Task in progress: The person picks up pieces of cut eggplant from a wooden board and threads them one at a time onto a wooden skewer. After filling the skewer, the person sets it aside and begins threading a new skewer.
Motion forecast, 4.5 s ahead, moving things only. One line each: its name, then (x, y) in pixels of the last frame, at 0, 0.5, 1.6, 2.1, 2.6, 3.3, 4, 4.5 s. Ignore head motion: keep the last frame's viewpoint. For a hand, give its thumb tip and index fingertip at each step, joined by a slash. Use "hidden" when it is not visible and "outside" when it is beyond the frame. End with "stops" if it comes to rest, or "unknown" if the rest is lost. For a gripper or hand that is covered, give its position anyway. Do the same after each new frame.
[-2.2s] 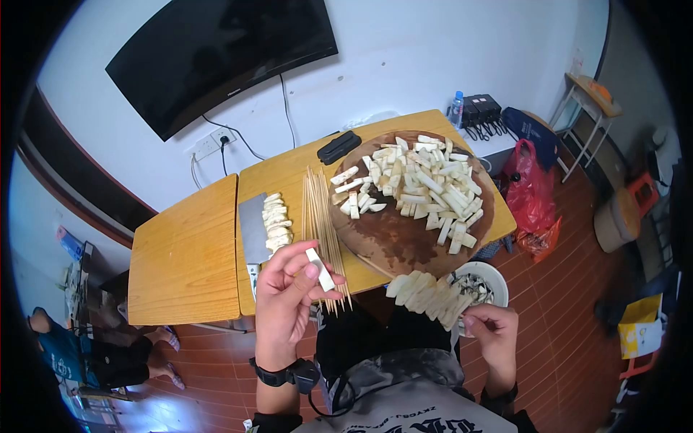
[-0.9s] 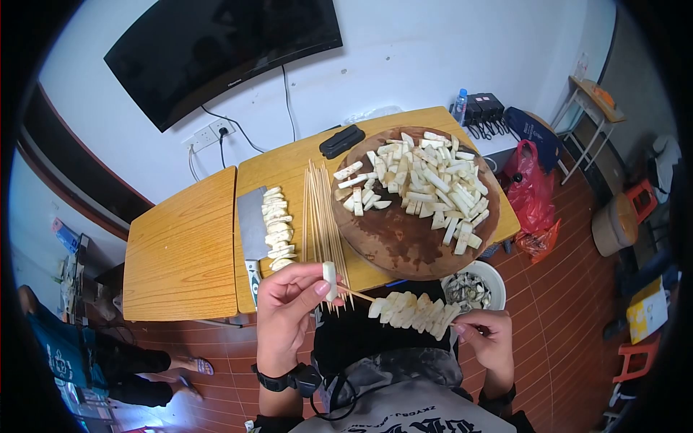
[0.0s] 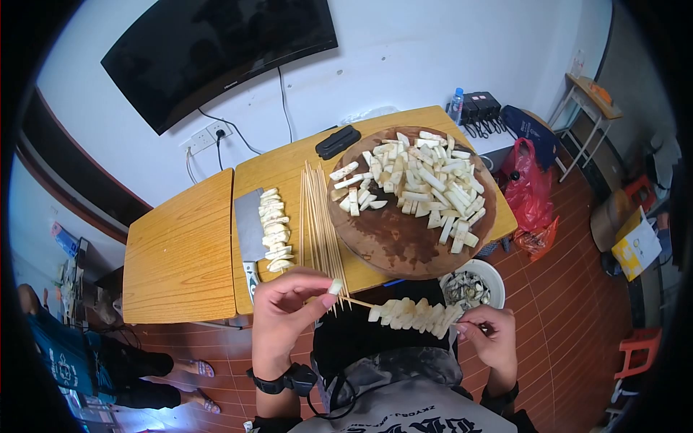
long pale eggplant strip: (336, 288) (341, 292) (358, 302) (367, 305) (384, 318) stops
left hand: (334, 301)/(331, 282) (337, 307)/(337, 287) (354, 319)/(349, 299) (362, 322)/(360, 302) (379, 331)/(381, 312) (375, 329)/(376, 306) (377, 334)/(378, 309) (380, 332)/(383, 301)

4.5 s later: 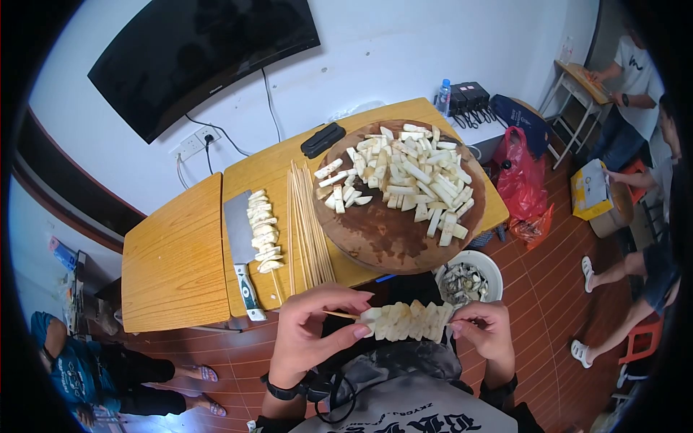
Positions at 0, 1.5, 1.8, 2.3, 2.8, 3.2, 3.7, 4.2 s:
wooden skewer loaded with eggplant: (406, 322) (419, 315) (439, 299) (469, 280) (465, 280) (461, 278) (459, 276) (431, 289)
long pale eggplant strip: (369, 318) (388, 310) (411, 290) (453, 265) (447, 264) (442, 262) (439, 260) (405, 273)
short pale eggplant piece: hidden hidden hidden hidden (405, 202) (397, 208) (386, 217) (356, 244)
left hand: (367, 330)/(367, 298) (359, 281)/(378, 279) (387, 241)/(389, 228) (407, 208)/(397, 201) (405, 208)/(393, 202) (393, 217)/(383, 211) (384, 225)/(378, 216) (358, 255)/(358, 225)
right hand: (453, 323)/(453, 323) (466, 320)/(466, 319) (482, 313)/(482, 313) (504, 308)/(505, 308) (500, 309)/(501, 308) (497, 308)/(497, 306) (495, 308)/(495, 306) (477, 309)/(477, 309)

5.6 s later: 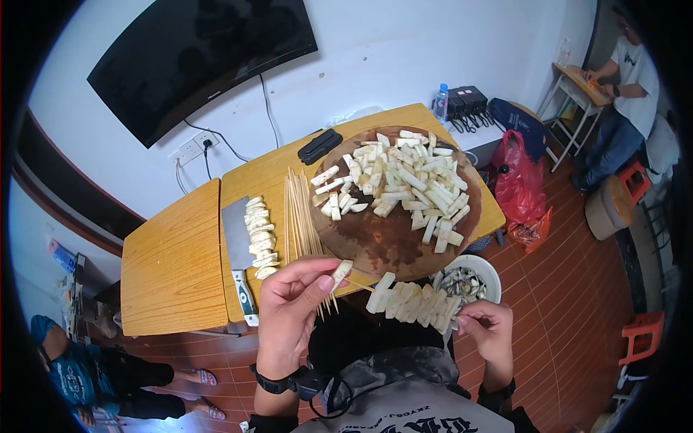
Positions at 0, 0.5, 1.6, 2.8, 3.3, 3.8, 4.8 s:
wooden skewer loaded with eggplant: (409, 302) (409, 308) (408, 313) (404, 312) (405, 312) (405, 311) (451, 272)
long pale eggplant strip: (380, 292) (381, 300) (381, 309) (373, 306) (375, 305) (374, 305) (434, 251)
short pale eggplant piece: (340, 273) (348, 283) (371, 302) (364, 301) (366, 299) (366, 299) (426, 245)
left hand: (327, 279)/(332, 262) (340, 295)/(338, 274) (368, 314)/(359, 289) (371, 319)/(367, 290) (375, 320)/(367, 292) (375, 325)/(367, 292) (384, 221)/(371, 210)
right hand: (459, 318)/(459, 318) (458, 319)/(459, 319) (461, 319)/(462, 318) (457, 321)/(456, 322) (457, 321)/(456, 322) (455, 322)/(455, 324) (486, 308)/(485, 308)

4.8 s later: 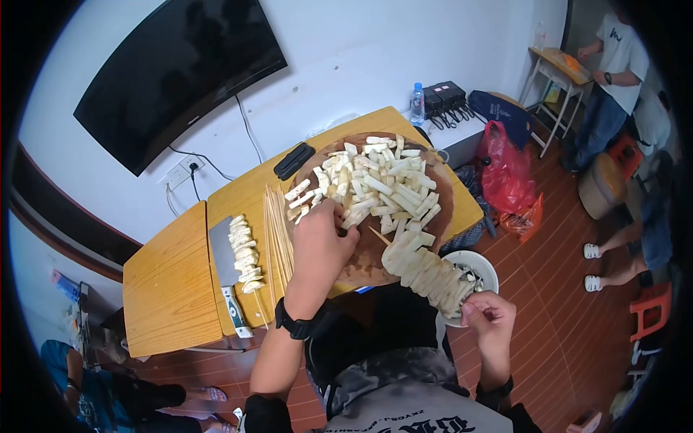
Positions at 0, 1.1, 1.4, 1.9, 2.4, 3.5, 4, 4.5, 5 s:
wooden skewer loaded with eggplant: (426, 273) (468, 250) (471, 246) (469, 247) hidden (404, 295) (381, 306) (379, 312) (379, 313)
long pale eggplant strip: (406, 253) (458, 222) (462, 219) (457, 221) hidden (378, 287) (356, 300) (354, 307) (353, 309)
short pale eggplant piece: (397, 248) (453, 212) (457, 209) (453, 211) hidden (369, 282) (346, 297) (344, 304) (343, 306)
short pale eggplant piece: hidden hidden hidden hidden hidden (306, 259) (282, 286) (288, 293) (284, 292)
left hand: (353, 229)/(339, 219) (385, 206)/(390, 194) (392, 210)/(397, 197) (373, 210)/(368, 200) (371, 216)/(366, 204) (317, 275)/(305, 264) (289, 297)/(288, 277) (293, 306)/(290, 289) (289, 307)/(288, 288)
right hand: (466, 306)/(465, 306) (490, 294)/(489, 294) stops

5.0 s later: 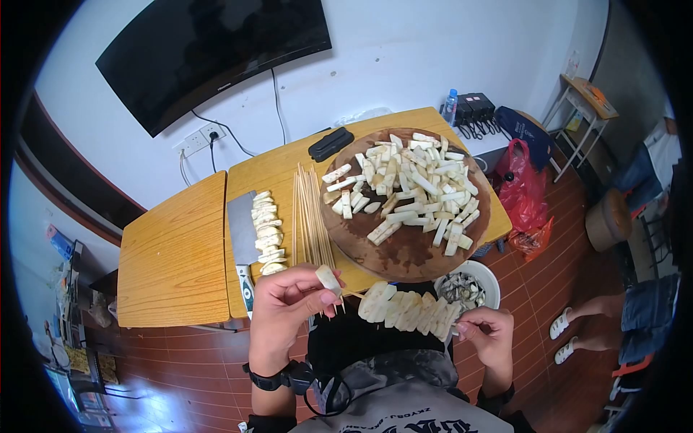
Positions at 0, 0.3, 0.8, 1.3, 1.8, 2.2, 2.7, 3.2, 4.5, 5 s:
wooden skewer loaded with eggplant: (408, 311) (407, 310) (408, 312) (408, 323) (408, 321) (411, 320) (444, 307) (454, 300) stops
long pale eggplant strip: (382, 304) (381, 304) (381, 306) (382, 320) hidden hidden hidden hidden hidden hidden
short pale eggplant piece: (372, 300) (371, 301) (371, 303) (372, 316) (372, 316) (375, 314) (409, 293) (421, 283) stops
short pale eggplant piece: (328, 279) (330, 282) (338, 288) (358, 306) (366, 309) (372, 306) (402, 290) (415, 280) (412, 273) (410, 277)
left hand: (332, 296)/(332, 276) (333, 299)/(333, 277) (333, 300)/(337, 284) (351, 323)/(354, 307) (359, 324)/(362, 305) (366, 319)/(367, 303) (379, 266)/(382, 245) (418, 181)/(424, 165) (417, 175)/(418, 165) (412, 170)/(401, 164)
right hand: (458, 324)/(459, 324) (459, 323)/(458, 323) (460, 324)/(460, 324) (464, 325)/(464, 326) (463, 326)/(463, 327) (466, 325)/(466, 326) (493, 320)/(492, 321) (501, 315)/(500, 315) stops

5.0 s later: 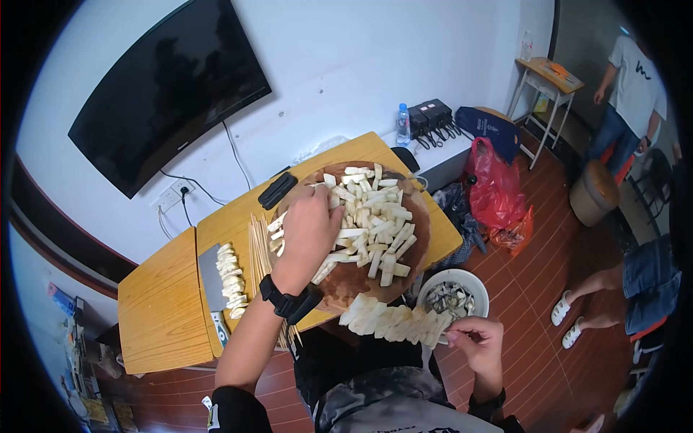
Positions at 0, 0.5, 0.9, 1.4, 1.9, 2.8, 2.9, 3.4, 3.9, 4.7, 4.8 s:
wooden skewer loaded with eggplant: (395, 323) (401, 320) (387, 324) (389, 324) (392, 324) (366, 332) (362, 335) (358, 341) stops
short pale eggplant piece: (358, 312) (365, 309) (350, 314) (353, 313) (355, 313) (332, 323) (328, 327) (324, 336) (322, 336) (324, 343) (325, 344)
short pale eggplant piece: (351, 310) (357, 306) (342, 311) (346, 310) (348, 310) (325, 322) (322, 326) (316, 333) (315, 334) (316, 341) (317, 342)
small eggplant chunk: hidden (312, 213) (294, 243) (306, 251) hidden hidden hidden hidden hidden hidden hidden
short pale eggplant piece: hidden hidden hidden hidden hidden (258, 317) (256, 319) (266, 332) (268, 332) (280, 341) (283, 341)
left hand: (338, 209)/(326, 206) (321, 207)/(315, 208) (290, 244)/(283, 251) (321, 250)/(313, 243) (335, 212)/(330, 207) (256, 323)/(253, 304) (253, 325)/(250, 304) (265, 339)/(263, 322) (267, 340)/(265, 323) (277, 349)/(274, 335) (279, 351)/(277, 338)
right hand: (449, 332)/(448, 332) (453, 332)/(452, 333) (441, 335)/(441, 335) (442, 336)/(441, 337) (445, 336)/(444, 337) (419, 342)/(418, 344) (415, 344)/(414, 345) stops

